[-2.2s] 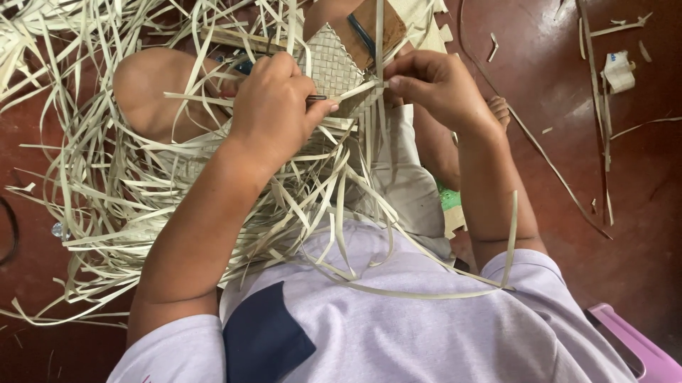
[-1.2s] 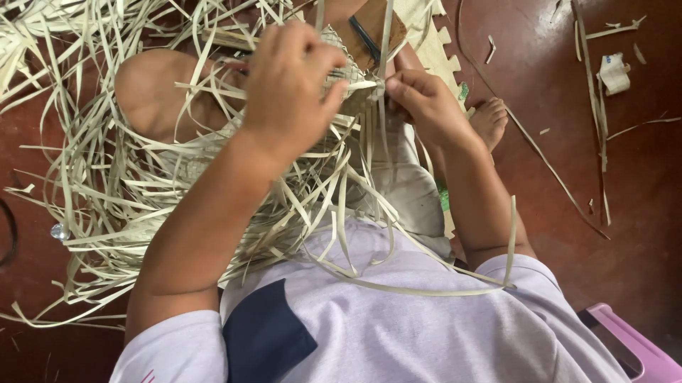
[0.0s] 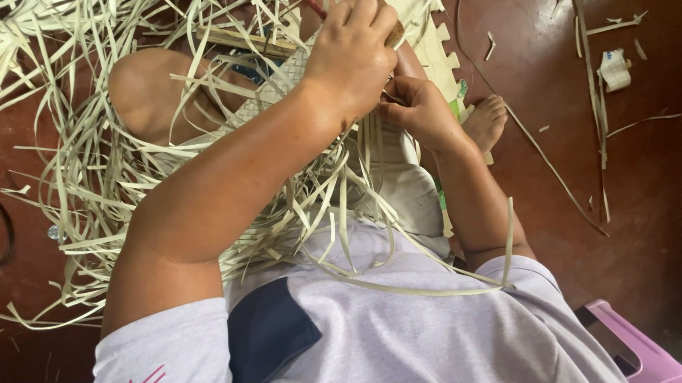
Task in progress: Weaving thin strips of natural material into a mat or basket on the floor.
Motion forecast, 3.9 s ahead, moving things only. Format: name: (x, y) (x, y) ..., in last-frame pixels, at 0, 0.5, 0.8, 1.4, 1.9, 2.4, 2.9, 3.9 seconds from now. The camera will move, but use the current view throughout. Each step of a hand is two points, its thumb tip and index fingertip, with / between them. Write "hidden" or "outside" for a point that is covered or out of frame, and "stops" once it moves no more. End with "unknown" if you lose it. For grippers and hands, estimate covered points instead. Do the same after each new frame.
red-handled weaving tool: (319, 11) (306, 24) (316, 17) (317, 9) (375, 61) (290, 69) (302, 83) (314, 7)
partly woven straw mat: (279, 90) (278, 94) (280, 90) (281, 81) (266, 95) (272, 106) (280, 109) (279, 84)
pale weaving strip: hidden hidden hidden (474, 160) (403, 93) (449, 62) (441, 70) (431, 81)
left hand: (379, 74)/(380, 66) (375, 79)/(384, 79) (370, 82)/(378, 78) (365, 85)/(376, 76) (368, 54)/(377, 49) (357, 92)/(365, 85) (373, 129)/(376, 79) (393, 54)/(383, 60)
right hand: (373, 105)/(386, 105) (382, 92)/(384, 92) (384, 93)/(388, 90) (369, 137)/(360, 115) (405, 101)/(395, 97) (421, 84)/(426, 82) (388, 78)/(392, 96) (381, 86)/(389, 86)

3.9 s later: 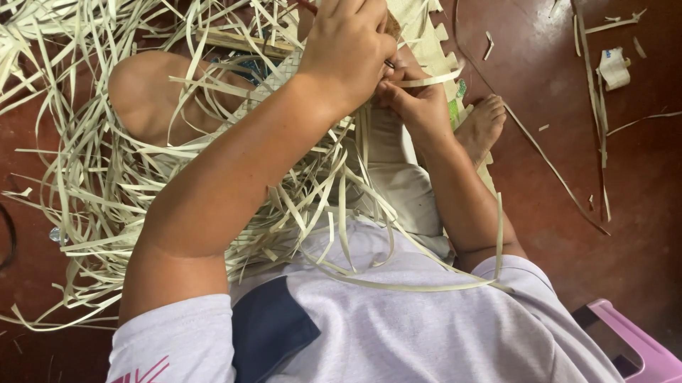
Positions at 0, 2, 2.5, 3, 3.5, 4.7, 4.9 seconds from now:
red-handled weaving tool: (311, 9) hidden (298, 22) (370, 92) (371, 86) (357, 107) (354, 111)
partly woven straw mat: (277, 85) (329, 123) (273, 96) stops
pale weaving strip: (428, 81) (457, 72) (449, 95) (448, 82) (418, 79) (343, 59) (340, 76)
left hand: (390, 55)/(380, 61) (396, 12)/(390, 17) (378, 57)/(380, 39) (377, 78)/(371, 80) (368, 79)/(380, 69) (357, 100)/(354, 98) (350, 106)/(367, 88)
right hand: (379, 86)/(386, 86) (380, 82)/(394, 83) (382, 86)/(401, 86) (385, 82)/(405, 79) (386, 86)/(396, 79) (376, 70)/(382, 71) (372, 67)/(382, 72)

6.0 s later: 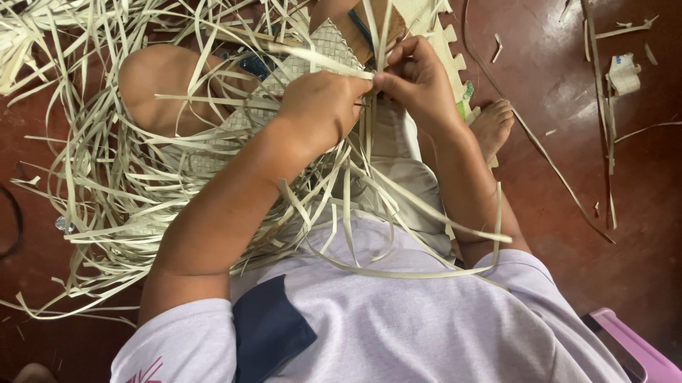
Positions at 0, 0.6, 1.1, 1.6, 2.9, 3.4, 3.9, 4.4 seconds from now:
partly woven straw mat: (272, 101) (295, 107) (293, 108) (292, 109) (269, 106) stops
pale weaving strip: (325, 62) (305, 90) (333, 47) (351, 92) (426, 60) (428, 63) (425, 65) (436, 60)
left hand: (355, 107)/(367, 86) (220, 90)/(217, 94) (141, 8)/(119, 19) (194, 4)/(232, 12) (343, 86)/(350, 96) (343, 87)/(351, 93) (345, 99)/(355, 101) (345, 87)/(377, 84)
right hand: (374, 77)/(394, 63) (378, 77)/(398, 68) (379, 84)/(383, 74) (376, 75)/(392, 66) (380, 79)/(392, 64) (380, 80)/(395, 65) (384, 79)/(392, 68) (388, 78)/(387, 73)

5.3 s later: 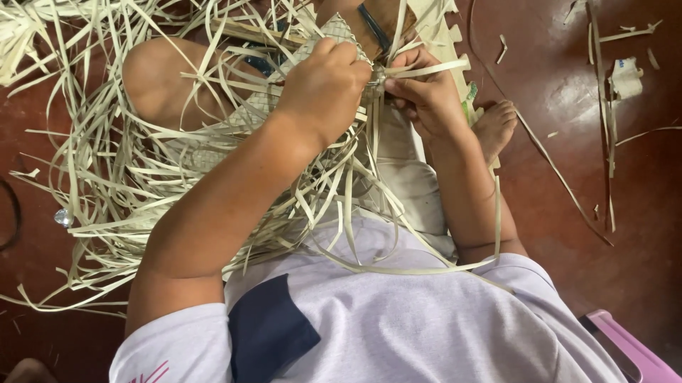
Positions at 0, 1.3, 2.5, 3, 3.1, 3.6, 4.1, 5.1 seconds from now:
red-handled weaving tool: hidden hidden hidden (323, 91) (323, 91) (323, 91) (323, 91) (349, 90)
partly woven straw mat: (269, 104) (269, 107) (273, 105) (301, 92) (301, 92) (301, 92) (301, 92) (337, 58)
pale weaving strip: (429, 70) (429, 68) (415, 67) (418, 77) (418, 77) (418, 77) (418, 77) (381, 30)
left hand: (339, 80)/(356, 86) (374, 79)/(367, 77) (372, 87)/(378, 76) (392, 147)/(388, 144) (382, 150)/(375, 148) (379, 145)/(382, 139) (383, 137)/(377, 137) (327, 88)/(344, 83)
right hand: (384, 82)/(398, 71) (394, 81)/(398, 71) (427, 88)/(413, 84) (416, 158)/(408, 154) (413, 159)/(408, 158) (399, 146)/(398, 132) (390, 139)/(390, 132) (391, 91)/(395, 89)

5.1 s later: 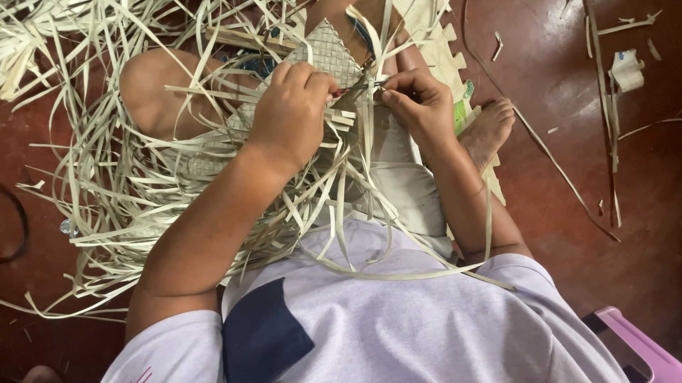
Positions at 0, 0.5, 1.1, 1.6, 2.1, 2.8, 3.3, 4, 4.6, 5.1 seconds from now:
red-handled weaving tool: (339, 93) (340, 91) (340, 91) (340, 91) (337, 92) (339, 91) (339, 93) (318, 101) (225, 132) (170, 139)
partly woven straw mat: (325, 62) (324, 59) (324, 59) (322, 59) (321, 54) (325, 55) (323, 57) (319, 81) (291, 111) (294, 108)
pale weaving strip: (368, 32) (361, 56) (329, 78) (323, 80) (304, 63) (345, 76) (343, 71) (342, 105) (327, 90) (326, 79)
left hand: (317, 92)/(335, 86) (324, 91)/(336, 81) (329, 92)/(334, 83) (329, 89)/(334, 84) (331, 91)/(337, 83) (328, 94)/(329, 79) (330, 96)/(325, 90) (303, 110)/(299, 110) (197, 142)/(205, 143) (182, 150)/(168, 145)
right hand: (382, 92)/(386, 90) (381, 87)/(386, 79) (384, 81)/(381, 77) (378, 82)/(382, 81) (379, 81)/(384, 78) (392, 109)/(386, 78) (367, 99)/(383, 99) (370, 91)/(383, 101) (368, 92)/(374, 97) (375, 91)/(377, 96)

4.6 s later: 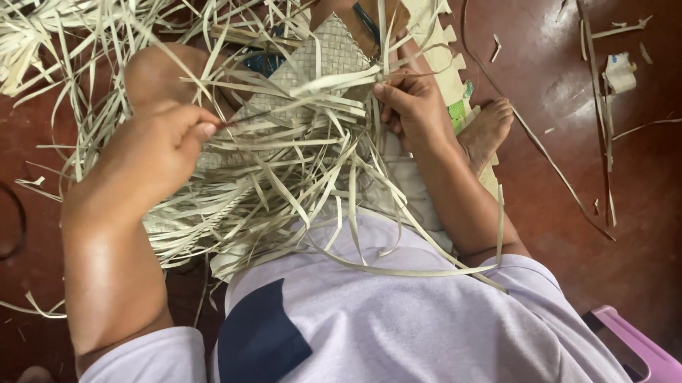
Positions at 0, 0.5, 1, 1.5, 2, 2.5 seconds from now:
red-handled weaving tool: (234, 122) (180, 130) (232, 161) (214, 148) (379, 84) (383, 77)
partly woven straw mat: (298, 104) (301, 102) (299, 97) (299, 97) (274, 104) (276, 104)
pale weaving strip: (336, 82) (333, 72) (350, 70) (350, 70) (366, 78) hidden
left hand: (208, 131)/(215, 134) (191, 140)/(177, 136) (214, 179)/(232, 167) (265, 106)/(251, 98) (361, 77)/(360, 73) (376, 77)/(360, 67)
right hand: (374, 87)/(379, 92) (380, 86)/(382, 92) (312, 129)/(298, 119) (395, 94)/(391, 94) (388, 80)/(388, 72) (396, 83)/(390, 72)

